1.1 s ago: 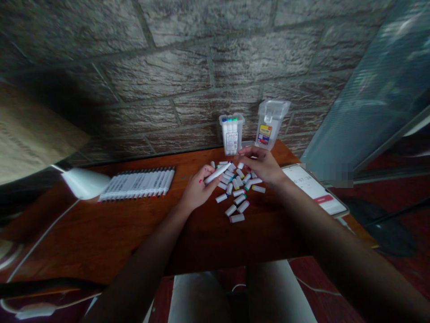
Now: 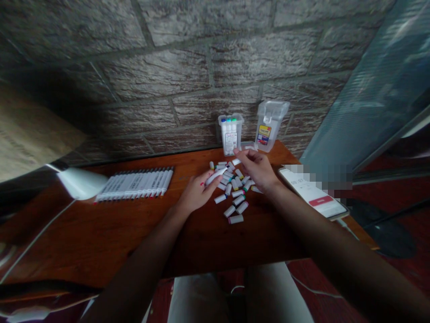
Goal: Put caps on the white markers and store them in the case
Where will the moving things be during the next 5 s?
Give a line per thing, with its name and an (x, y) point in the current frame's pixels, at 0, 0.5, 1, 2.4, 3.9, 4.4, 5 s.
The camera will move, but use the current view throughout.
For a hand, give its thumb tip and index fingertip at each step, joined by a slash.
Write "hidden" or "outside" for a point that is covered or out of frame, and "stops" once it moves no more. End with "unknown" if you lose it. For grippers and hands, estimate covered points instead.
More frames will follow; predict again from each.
white marker cap with purple end: (237, 152) hidden hidden (234, 165) hidden hidden (232, 166)
right hand: (234, 150)/(240, 161) (229, 155)/(233, 163) (223, 165)/(225, 169) (222, 165)/(224, 167) (227, 157)/(230, 168) (228, 157)/(229, 163) (220, 171)/(224, 168)

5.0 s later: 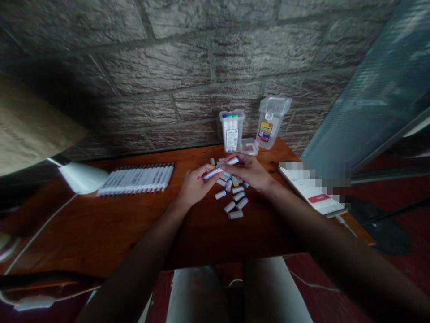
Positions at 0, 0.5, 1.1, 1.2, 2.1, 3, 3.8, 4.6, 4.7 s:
white marker with purple end: (213, 173) (216, 171) (221, 168) (222, 168) (229, 157) (234, 153) (237, 158) stops
white marker cap with purple end: (233, 161) (240, 151) (240, 149) (240, 151) (244, 137) (245, 132) (251, 141) (254, 138) (256, 141)
left hand: (221, 175)/(220, 174) (222, 175)/(221, 174) (223, 177)/(222, 177) (223, 177)/(221, 178) (224, 179)/(220, 186) (226, 181)/(219, 188) stops
right hand: (221, 167)/(225, 164) (229, 155)/(234, 160) (223, 165)/(224, 162) (222, 166)/(223, 162) (228, 155)/(224, 153) (249, 133)/(228, 142) (263, 130)/(226, 148) (253, 132)/(225, 146) (260, 129)/(226, 147)

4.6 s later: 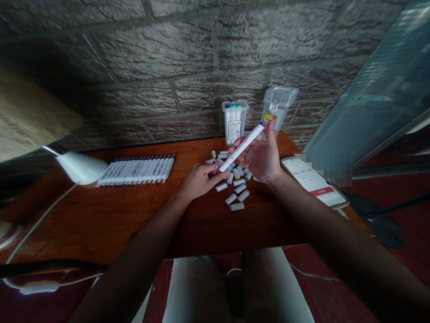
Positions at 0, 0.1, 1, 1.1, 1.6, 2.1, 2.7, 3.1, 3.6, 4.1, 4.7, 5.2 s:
white marker with purple end: (241, 149) (242, 151) (254, 149) (261, 146) (263, 146) (259, 151) (261, 145) (255, 164) (260, 160) (256, 162) (253, 166) (252, 165)
white marker cap with purple end: (258, 129) (260, 133) (273, 131) (281, 130) (282, 127) (275, 132) (280, 126) (258, 186) (264, 186) (258, 182) (252, 183) (251, 183)
left hand: (227, 176)/(219, 182) (227, 176)/(221, 181) (231, 179)/(226, 183) (230, 178)/(226, 183) (228, 173)/(215, 186) (249, 195)/(228, 196) (222, 163)/(220, 171) (219, 161)/(212, 176) stops
right hand: (257, 122)/(227, 138) (265, 120)/(229, 139) (286, 116)/(270, 139) (295, 115)/(277, 136) (297, 112)/(280, 138) (288, 115)/(272, 141) (293, 109)/(274, 137) (253, 123)/(243, 138) (256, 122)/(248, 133) (256, 119)/(249, 141) (250, 130)/(252, 151) (250, 129)/(251, 155)

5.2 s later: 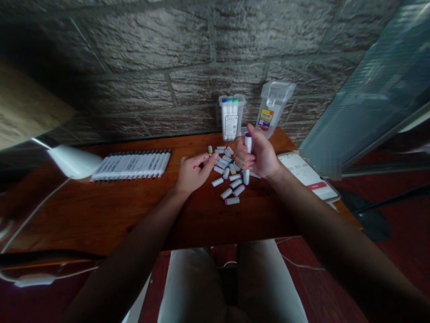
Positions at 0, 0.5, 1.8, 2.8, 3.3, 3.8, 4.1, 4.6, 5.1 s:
white marker with purple end: (247, 160) (247, 162) (243, 161) (244, 158) (245, 158) (245, 158) (243, 159) (248, 151) (232, 150)
white marker cap with purple end: (247, 178) (244, 177) (243, 176) (242, 174) (241, 174) (242, 174) (244, 173) (234, 170) (211, 162)
left hand: (218, 157)/(211, 171) (218, 158)/(211, 172) (219, 159)/(212, 173) (219, 159)/(212, 173) (219, 160)/(212, 173) (218, 159)/(211, 173) (218, 159)/(211, 173) (225, 167)/(221, 167) (222, 163)/(219, 166)
right hand: (246, 123)/(246, 149) (245, 128)/(249, 151) (240, 126)/(239, 157) (246, 123)/(240, 154) (244, 123)/(242, 151) (241, 123)/(239, 150) (240, 125)/(236, 156) (255, 111)/(238, 134) (231, 131)/(231, 144)

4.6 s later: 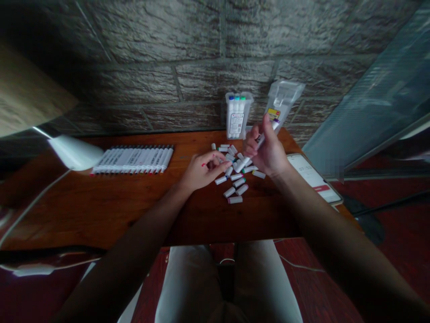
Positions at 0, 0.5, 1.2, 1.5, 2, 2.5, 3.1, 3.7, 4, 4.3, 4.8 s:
white marker with purple end: (256, 147) (239, 146) (227, 147) (226, 144) (226, 145) (227, 144) (226, 144) (227, 141) (209, 147) (210, 158) (213, 163)
white marker cap with purple end: (240, 167) (216, 157) (210, 156) (208, 153) (210, 152) (210, 151) (209, 149) (208, 144) (194, 133) (203, 134) (205, 140)
left hand: (230, 163)/(226, 163) (227, 158)/(224, 162) (224, 156)/(220, 152) (222, 153)/(218, 151) (221, 154)/(218, 149) (220, 153)/(218, 147) (220, 153)/(217, 146) (215, 144)/(215, 143) (196, 128)/(195, 136) (202, 131)/(205, 137) (205, 134)/(214, 140)
right hand: (267, 106)/(246, 129) (240, 126)/(238, 140) (235, 134)/(238, 141) (239, 134)/(237, 133) (244, 125)/(240, 135) (245, 129)/(241, 135) (247, 131)/(241, 135) (247, 131)/(242, 134) (221, 160)/(217, 152) (214, 181)/(210, 171) (213, 172)/(210, 171)

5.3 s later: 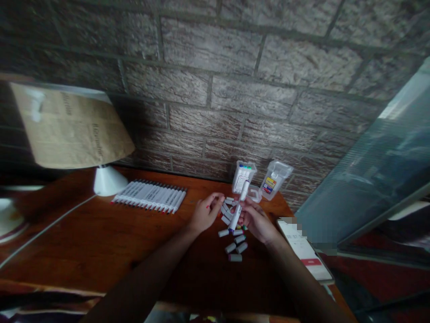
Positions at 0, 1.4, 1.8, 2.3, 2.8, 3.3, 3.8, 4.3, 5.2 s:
white marker with purple end: (239, 206) (256, 166) (253, 171) (250, 176) hidden hidden hidden hidden (251, 180)
white marker cap with purple end: (245, 188) (264, 153) (258, 156) (254, 164) hidden hidden hidden hidden (253, 170)
right hand: (239, 205)/(235, 201) (257, 156)/(257, 158) (255, 160)/(256, 153) (253, 165)/(251, 163) (254, 167)/(250, 167) (253, 168)/(250, 166) (253, 166)/(249, 164) (253, 167)/(249, 166) (257, 168)/(251, 166)

